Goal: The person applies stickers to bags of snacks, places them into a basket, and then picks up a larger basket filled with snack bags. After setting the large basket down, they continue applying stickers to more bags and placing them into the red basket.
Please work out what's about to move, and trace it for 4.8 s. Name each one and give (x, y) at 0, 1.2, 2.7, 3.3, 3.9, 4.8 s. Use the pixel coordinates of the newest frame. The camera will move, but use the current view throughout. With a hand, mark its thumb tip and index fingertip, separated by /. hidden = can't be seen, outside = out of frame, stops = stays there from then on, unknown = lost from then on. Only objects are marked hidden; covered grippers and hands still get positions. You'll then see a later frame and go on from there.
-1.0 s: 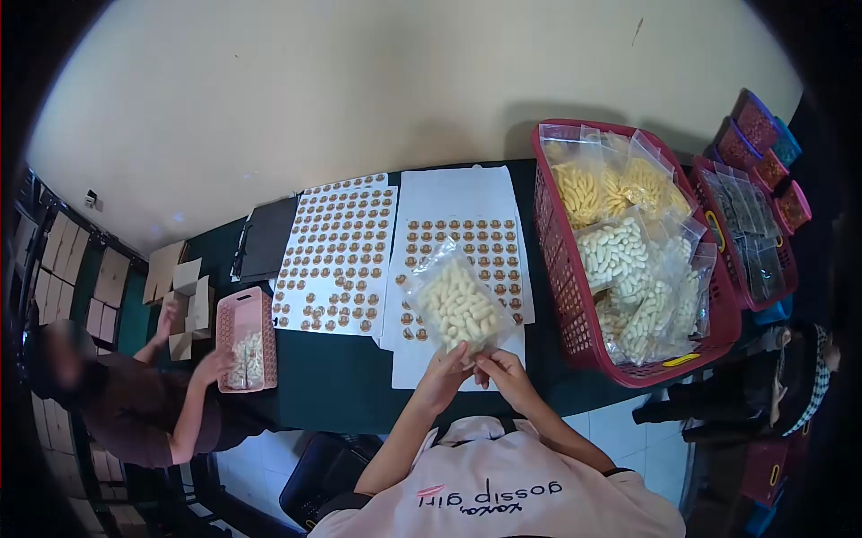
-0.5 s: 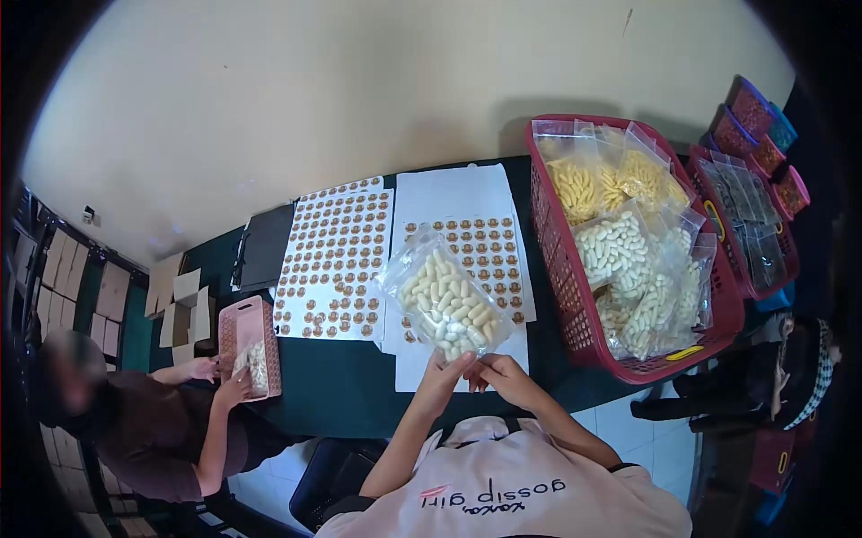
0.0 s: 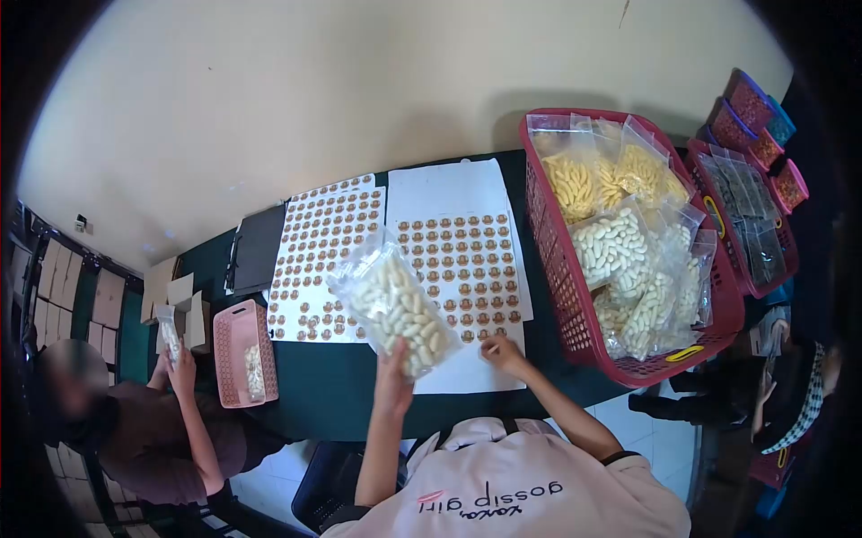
clear bag of white snacks: (395, 307) (387, 318) (402, 321) (401, 323) (407, 323) (447, 342)
round brown sticker: (500, 332) (500, 332) (500, 332) (500, 332) (497, 337) (457, 364)
left hand: (395, 340)/(400, 326) (390, 357)/(378, 333) (401, 355)/(393, 333) (402, 356)/(394, 335) (401, 356)/(397, 336) (447, 364)/(434, 339)
right hand: (482, 354)/(482, 351) (506, 332)/(506, 325) (504, 336)/(504, 329) (503, 335)/(506, 329) (501, 334)/(502, 336) (468, 363)/(477, 343)

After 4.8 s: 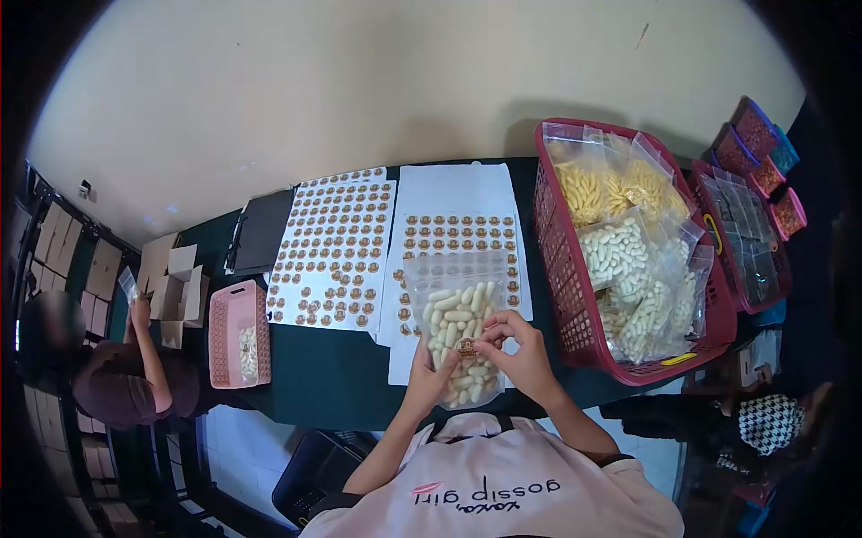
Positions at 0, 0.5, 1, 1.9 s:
clear bag of white snacks: (458, 327) (455, 335) (455, 334) (471, 342)
left hand: (456, 349)/(442, 325) (459, 356)/(443, 331) (455, 354)/(442, 329) (470, 363)/(456, 333)
right hand: (478, 347)/(488, 328) (475, 350)/(484, 328) (491, 350)/(501, 343) (477, 352)/(487, 324)

